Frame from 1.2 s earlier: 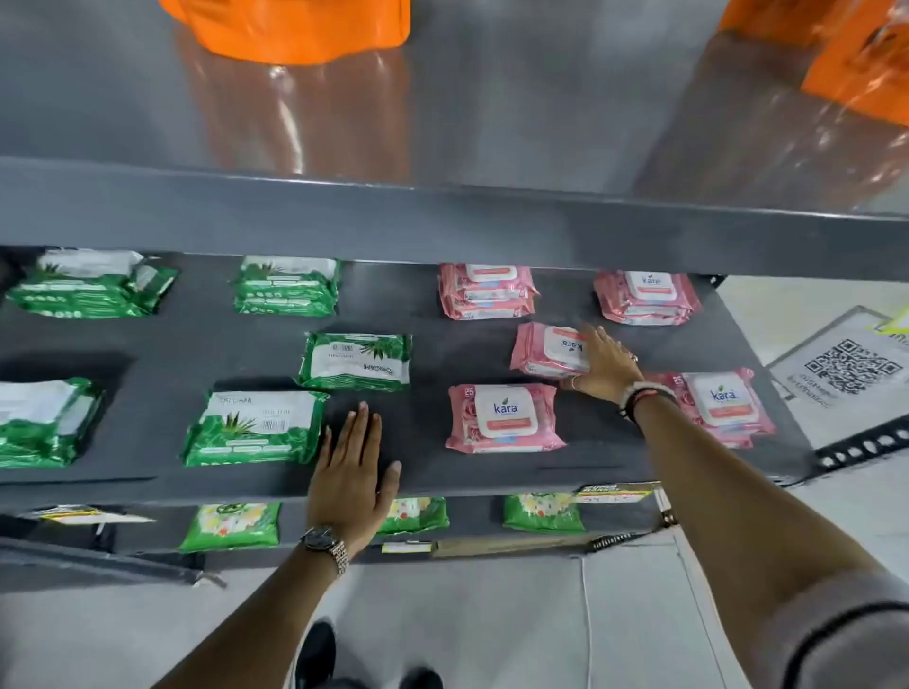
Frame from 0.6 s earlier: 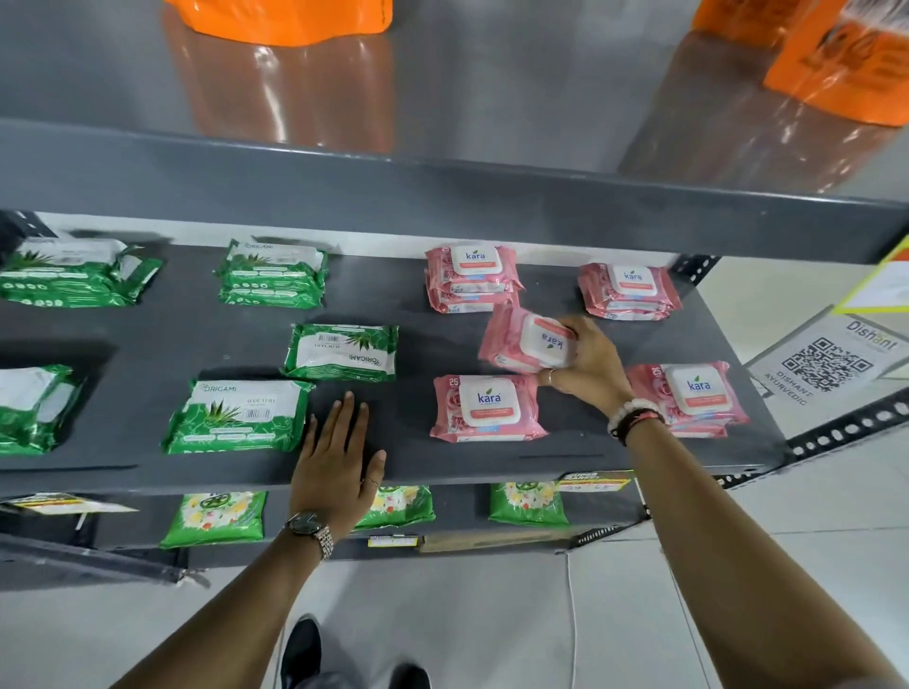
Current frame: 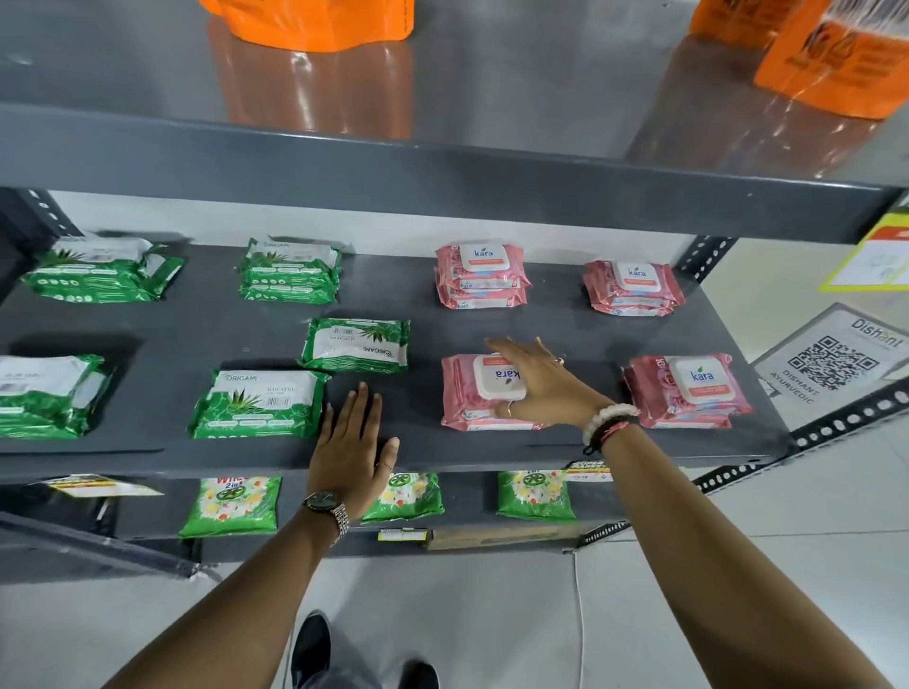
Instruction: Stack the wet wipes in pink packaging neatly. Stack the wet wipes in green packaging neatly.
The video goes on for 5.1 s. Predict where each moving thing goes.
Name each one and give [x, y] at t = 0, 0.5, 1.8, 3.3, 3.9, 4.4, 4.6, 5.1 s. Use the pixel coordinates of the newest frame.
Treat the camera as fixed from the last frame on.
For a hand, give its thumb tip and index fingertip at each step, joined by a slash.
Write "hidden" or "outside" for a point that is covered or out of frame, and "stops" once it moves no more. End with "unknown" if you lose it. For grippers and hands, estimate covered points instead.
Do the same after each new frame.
green aloe wet wipes pack: [357, 345] [357, 345] [357, 345] [249, 391] [249, 394] [239, 396] [251, 397] [241, 394]
left hand: [392, 440]/[373, 403] [392, 439]/[374, 403] [391, 442]/[374, 406] [170, 434]/[177, 399] stops
right hand: [492, 410]/[489, 341] [469, 365]/[525, 349] [492, 415]/[503, 353] [231, 415]/[240, 349] [194, 378]/[268, 343] [261, 383]/[211, 335] [278, 402]/[215, 366] [209, 420]/[235, 353]

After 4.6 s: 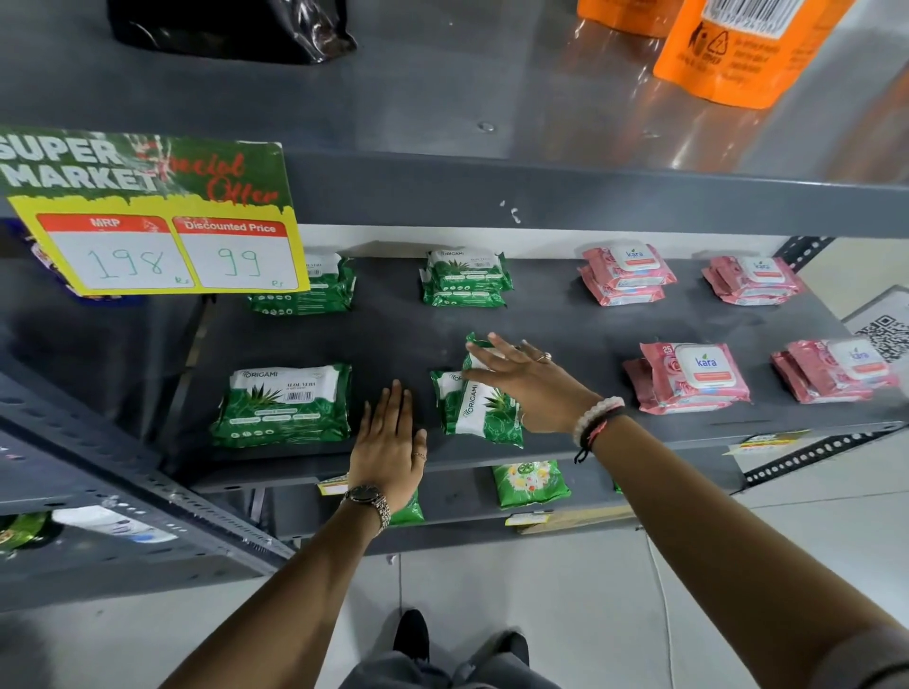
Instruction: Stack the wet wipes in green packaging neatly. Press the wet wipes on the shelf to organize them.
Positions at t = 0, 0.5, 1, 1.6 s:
left hand: [418, 430]/[402, 401] [419, 429]/[402, 399] [438, 383]/[419, 346] [524, 388]/[503, 352]
right hand: [528, 396]/[464, 367] [475, 415]/[477, 355] [529, 360]/[548, 321] [677, 348]/[694, 328]

